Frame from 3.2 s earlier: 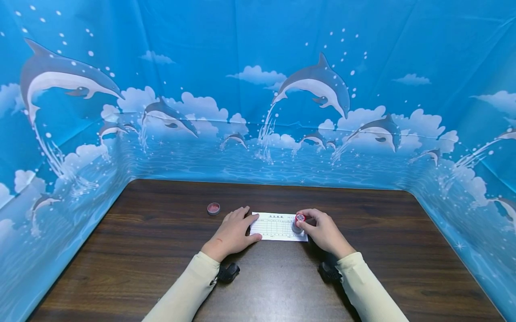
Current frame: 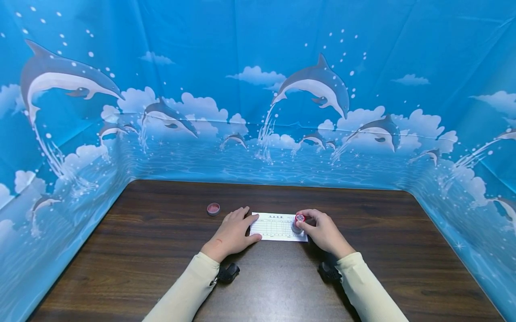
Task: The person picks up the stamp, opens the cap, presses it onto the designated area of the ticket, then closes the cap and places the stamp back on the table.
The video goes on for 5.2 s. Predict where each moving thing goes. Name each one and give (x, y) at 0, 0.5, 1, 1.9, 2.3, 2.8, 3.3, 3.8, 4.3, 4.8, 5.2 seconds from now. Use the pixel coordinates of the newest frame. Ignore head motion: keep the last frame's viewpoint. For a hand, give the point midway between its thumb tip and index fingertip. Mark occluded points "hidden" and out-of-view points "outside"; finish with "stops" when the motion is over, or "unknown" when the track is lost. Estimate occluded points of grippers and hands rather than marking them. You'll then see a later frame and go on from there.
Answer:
red and gray stamp: (299, 224) (299, 224) (299, 224) (304, 213) (310, 208) (308, 208) (308, 208) (307, 208) (305, 209) (300, 209) (294, 212)
round gray stamp cap: (214, 209) (214, 209) (214, 209) (214, 209) (214, 209) (214, 209) (214, 209) (214, 209) (214, 209) (233, 203) (249, 206)
right hand: (292, 220) (292, 220) (291, 220) (300, 211) (307, 207) (307, 209) (306, 210) (306, 210) (304, 210) (299, 210) (293, 212)

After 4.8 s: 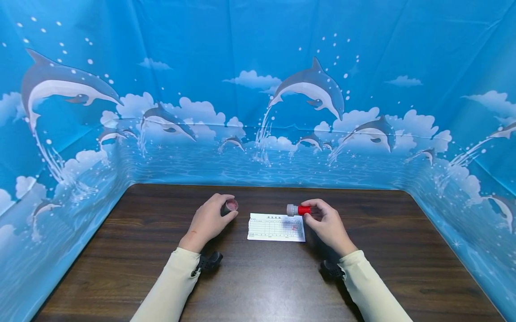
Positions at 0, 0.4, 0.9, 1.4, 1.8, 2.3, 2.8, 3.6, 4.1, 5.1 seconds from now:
red and gray stamp: (298, 210) (291, 212) (286, 214) (281, 216) stops
round gray stamp cap: (231, 205) (247, 208) (255, 213) (261, 215) (264, 216) (266, 217) stops
left hand: (229, 205) (244, 208) (254, 213) (260, 215) (262, 219) stops
right hand: (297, 211) (291, 213) (285, 215) (280, 217) stops

